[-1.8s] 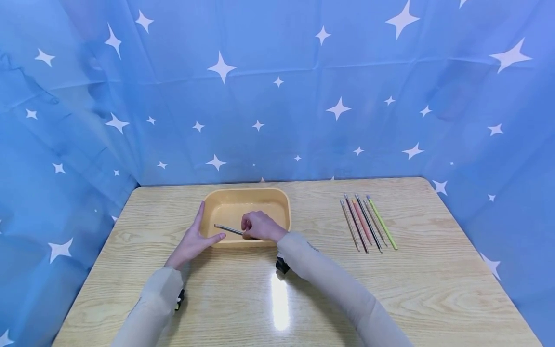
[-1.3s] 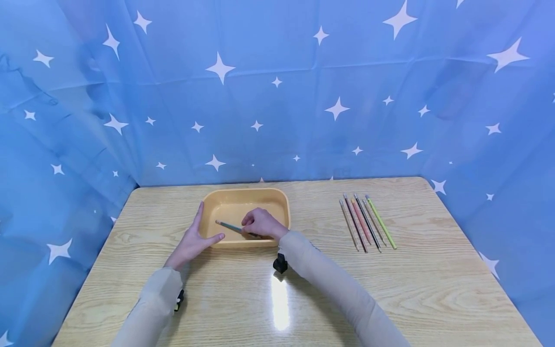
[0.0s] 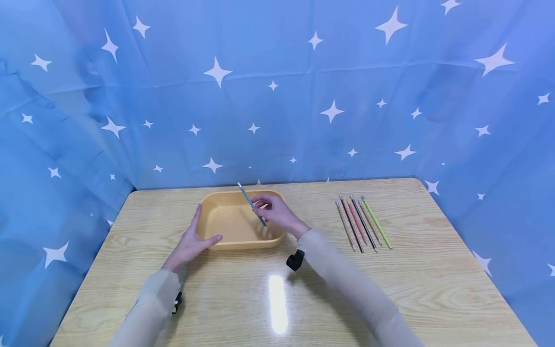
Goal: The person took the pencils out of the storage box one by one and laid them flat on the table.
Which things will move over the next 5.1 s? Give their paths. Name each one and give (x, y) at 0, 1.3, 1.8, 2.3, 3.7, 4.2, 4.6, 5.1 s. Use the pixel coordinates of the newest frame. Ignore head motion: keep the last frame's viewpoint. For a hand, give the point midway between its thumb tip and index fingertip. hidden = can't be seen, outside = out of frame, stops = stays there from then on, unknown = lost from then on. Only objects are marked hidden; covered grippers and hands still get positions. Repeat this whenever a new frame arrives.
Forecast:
teal blue pencil: (252, 204) (309, 216) (330, 221) (338, 224) stops
right hand: (259, 207) (317, 217) (338, 222) (347, 224) (347, 225) (346, 221) (336, 218) (311, 214)

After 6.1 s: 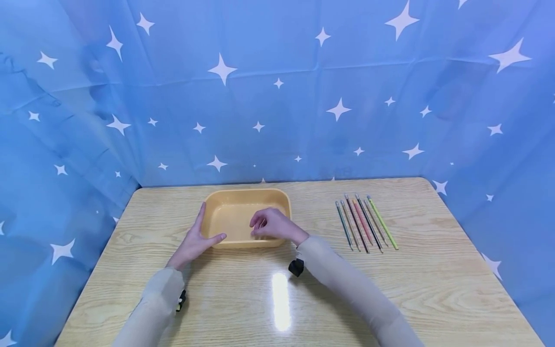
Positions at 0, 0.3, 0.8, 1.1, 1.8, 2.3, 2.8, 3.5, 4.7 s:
pale yellow pencil: hidden hidden hidden hidden (242, 232) (247, 222) (257, 214) (276, 218) (311, 223)
right hand: (259, 232) (255, 237) (256, 239) (255, 241) (254, 234) (256, 223) (264, 216) (283, 218) (318, 223)

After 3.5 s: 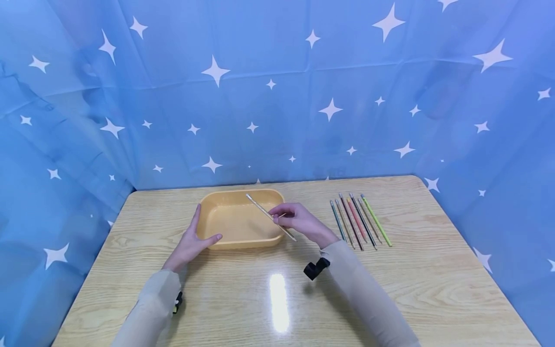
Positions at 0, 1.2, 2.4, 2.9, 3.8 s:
pale yellow pencil: (271, 217) (306, 222) (374, 217) (381, 218) (382, 218)
right hand: (278, 217) (313, 221) (381, 216) (389, 215) (389, 217)

